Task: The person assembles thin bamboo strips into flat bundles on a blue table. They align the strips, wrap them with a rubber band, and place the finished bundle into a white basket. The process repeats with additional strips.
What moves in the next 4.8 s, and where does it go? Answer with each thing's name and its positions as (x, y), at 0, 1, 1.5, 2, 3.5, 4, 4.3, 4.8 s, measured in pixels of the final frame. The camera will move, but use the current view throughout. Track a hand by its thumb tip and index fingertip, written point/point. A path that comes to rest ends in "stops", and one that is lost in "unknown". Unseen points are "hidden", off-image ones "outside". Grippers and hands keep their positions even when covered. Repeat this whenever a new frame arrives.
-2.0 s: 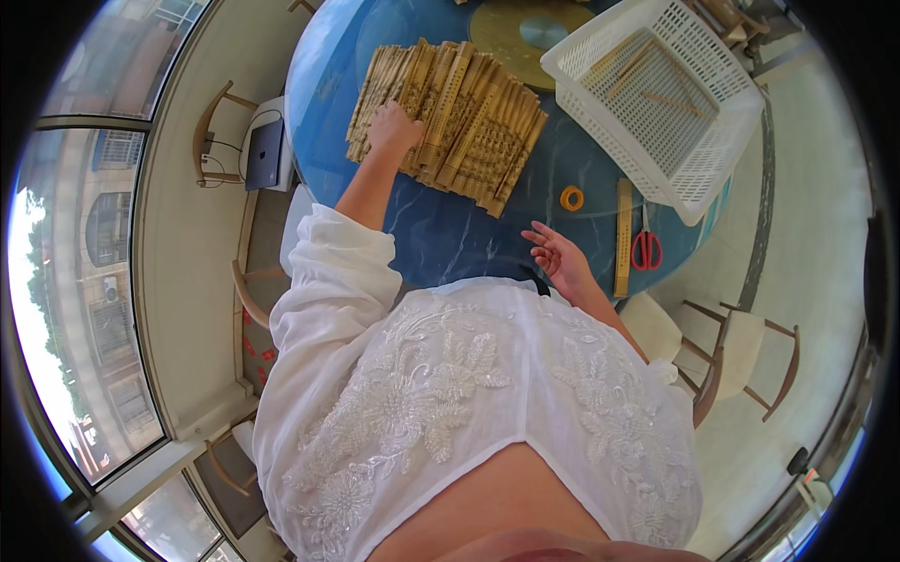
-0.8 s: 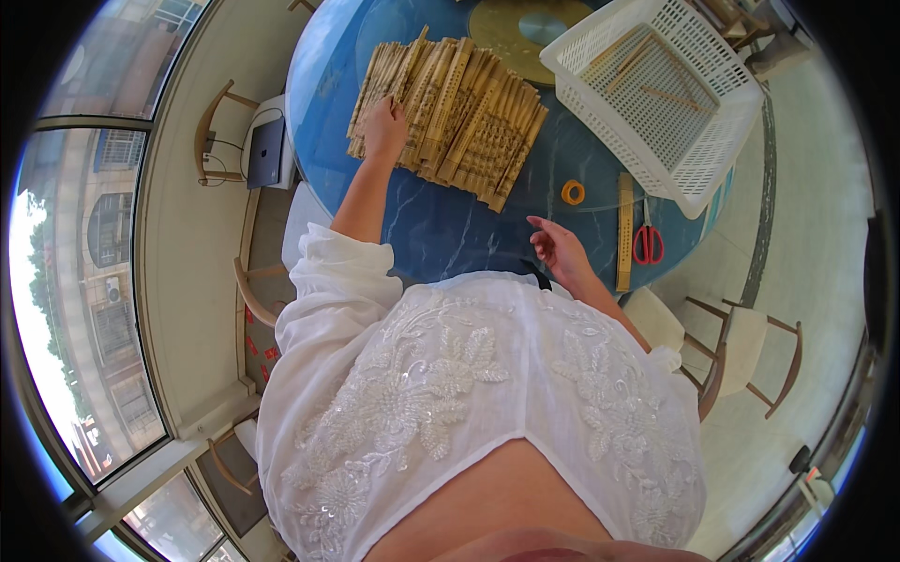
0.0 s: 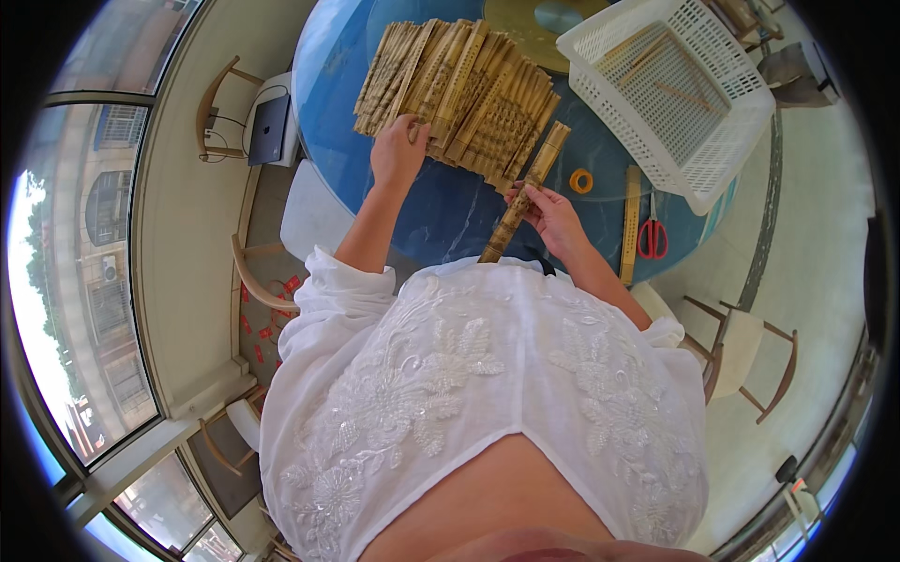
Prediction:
bamboo strip: hidden (462, 79) (462, 79) (462, 80) (446, 94) (511, 175) (514, 174) (517, 168)
left hand: (429, 126)/(415, 119) (479, 216)/(481, 209) (488, 235)/(489, 227) (442, 143)/(432, 136) (411, 124)/(414, 128) (482, 219)/(483, 214) (485, 219)/(485, 215) (485, 217)/(474, 205)

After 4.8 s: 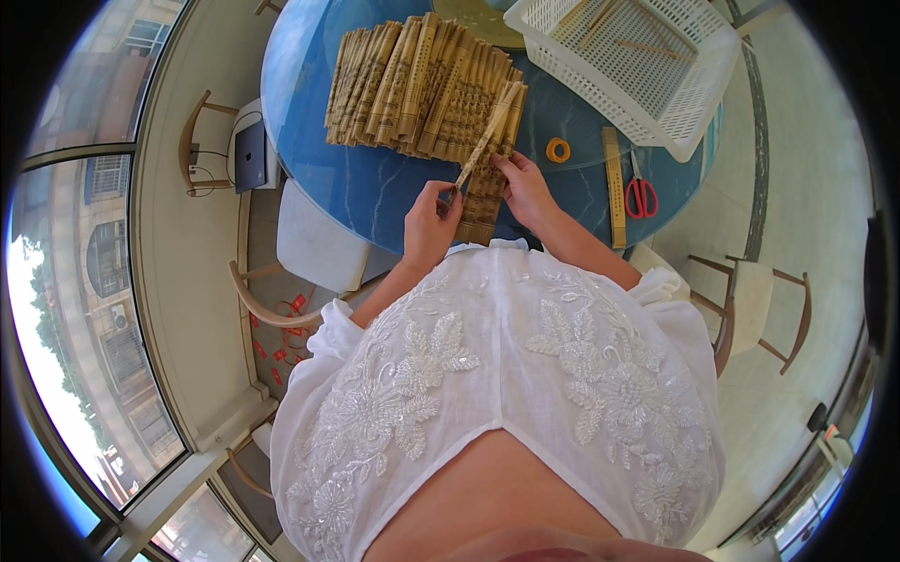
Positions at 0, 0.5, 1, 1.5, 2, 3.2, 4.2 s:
bundle of bamboo strips: (494, 169) (497, 160) (518, 160) (520, 158) (513, 157) (511, 161) (521, 158)
bamboo strip: hidden hidden (394, 65) (395, 64) (433, 100) hidden hidden
bamboo strip: hidden hidden hidden hidden hidden (421, 74) (443, 73)
left hand: (462, 200)/(449, 190) (486, 204)/(472, 186) (392, 109)/(373, 101) (384, 101)/(373, 103) (420, 142)/(421, 145) (475, 185)/(469, 188) (436, 118)/(424, 126)
right hand: (498, 154)/(489, 151) (505, 146)/(489, 143) (519, 148)/(508, 147) (522, 148)/(511, 146) (513, 147)/(502, 145) (510, 147)/(502, 146) (518, 145)/(509, 145)

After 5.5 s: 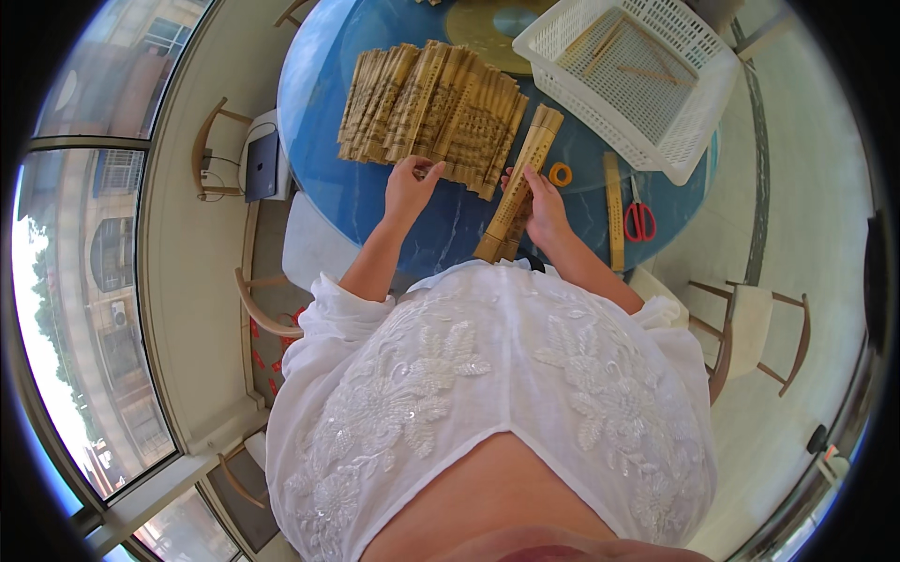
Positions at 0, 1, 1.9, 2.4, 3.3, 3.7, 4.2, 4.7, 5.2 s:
bundle of bamboo strips: (523, 183) (530, 182) (550, 199) (553, 198) (548, 194) stops
bamboo strip: hidden (411, 90) (411, 88) (413, 88) (410, 85) (496, 118) (544, 189) hidden hidden
left hand: (443, 165)/(428, 166) (404, 137)/(392, 129) (399, 130)/(390, 136) (403, 130)/(392, 134) (397, 126)/(389, 127) (469, 171)/(465, 165) (503, 239)/(505, 230) (506, 243)/(507, 226) (481, 199)/(474, 182)
right hand: (527, 166)/(513, 169) (537, 167)/(525, 168) (559, 181)/(547, 181) (562, 180)/(549, 181) (559, 176)/(544, 176) (556, 174)/(543, 174) (555, 175)/(539, 173) (554, 174)/(538, 174) (548, 177)/(539, 176)

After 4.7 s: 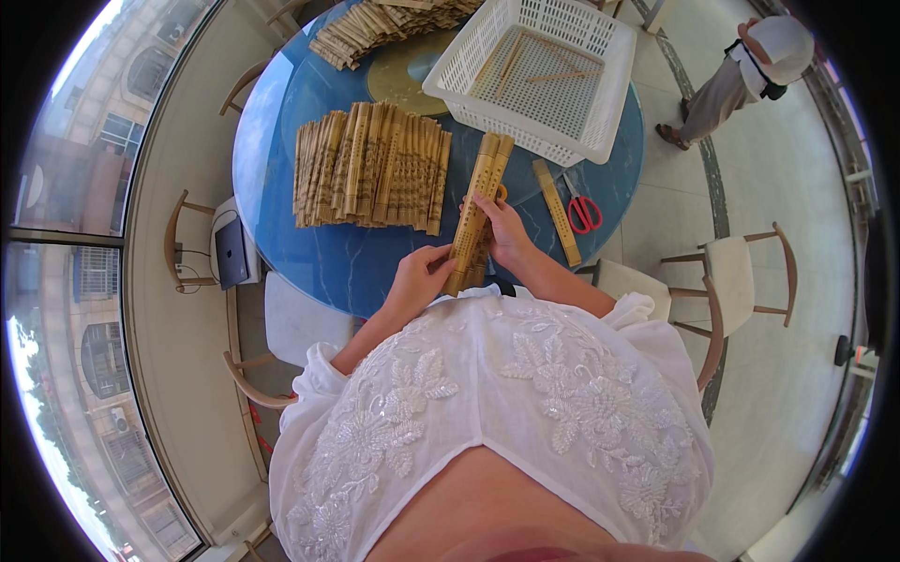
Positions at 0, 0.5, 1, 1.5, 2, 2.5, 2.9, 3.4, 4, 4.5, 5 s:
bamboo strip: hidden hidden hidden hidden (326, 154) (394, 163) (448, 187) (465, 193) (456, 201) hidden hidden
left hand: (454, 263)/(452, 249) (424, 232)/(415, 219) (359, 195)/(344, 190) (352, 193)/(346, 194) (327, 185)/(329, 194) (375, 207)/(383, 209) (420, 234)/(428, 236) (439, 242)/(440, 241) (453, 252)/(451, 247) (454, 260)/(452, 254) (455, 263)/(452, 245)

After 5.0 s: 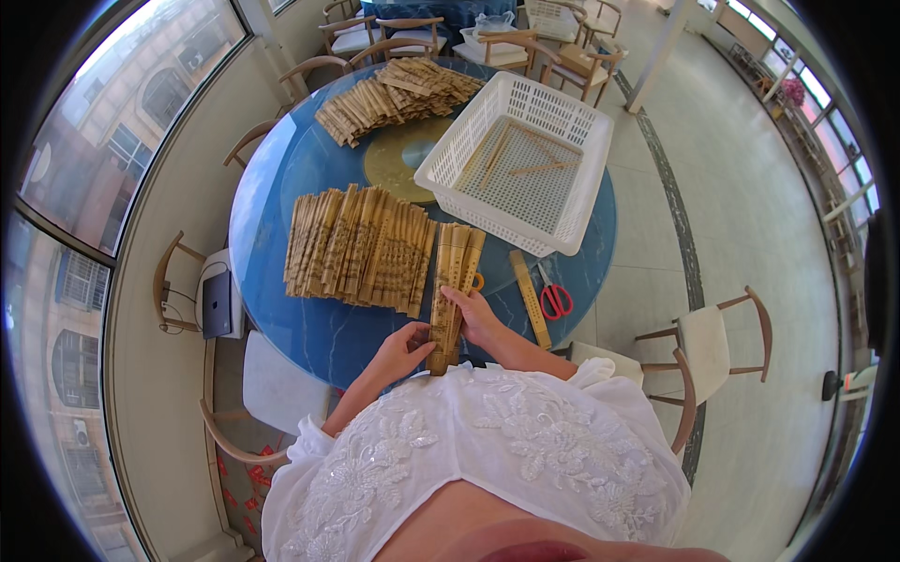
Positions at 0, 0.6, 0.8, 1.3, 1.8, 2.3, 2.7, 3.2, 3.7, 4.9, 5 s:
bamboo strip: hidden hidden hidden hidden (343, 232) (343, 231) (341, 231) (357, 245) (418, 283) hidden hidden
left hand: (432, 346)/(430, 329) (438, 349)/(430, 315) (436, 347)/(430, 314) (355, 284)/(339, 271) (352, 278)/(341, 275) (343, 275)/(340, 279) (338, 271)/(335, 275) (347, 270)/(350, 267) (407, 335)/(407, 327) (451, 318)/(435, 285) (450, 318)/(435, 285)

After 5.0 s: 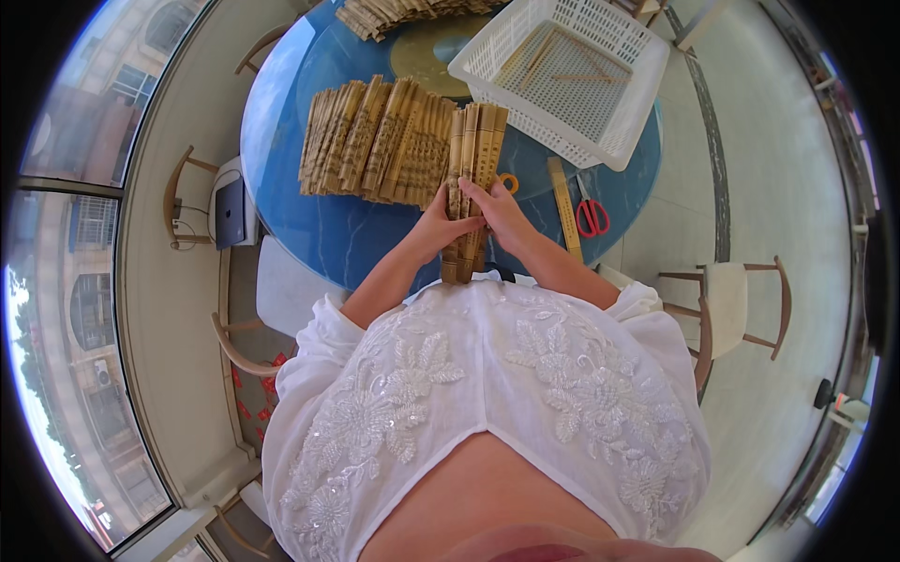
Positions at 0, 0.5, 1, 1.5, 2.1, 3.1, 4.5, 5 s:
bundle of bamboo strips: (471, 190) (457, 188) (448, 192) (456, 193) (454, 196) (449, 194) (458, 197) (456, 198)
left hand: (483, 220)/(467, 183) (466, 213)/(459, 186) (458, 215)/(451, 194) (456, 219)/(450, 199) (446, 217)/(443, 201) (436, 215)/(433, 198) (443, 218)/(443, 207) (442, 217)/(443, 205)

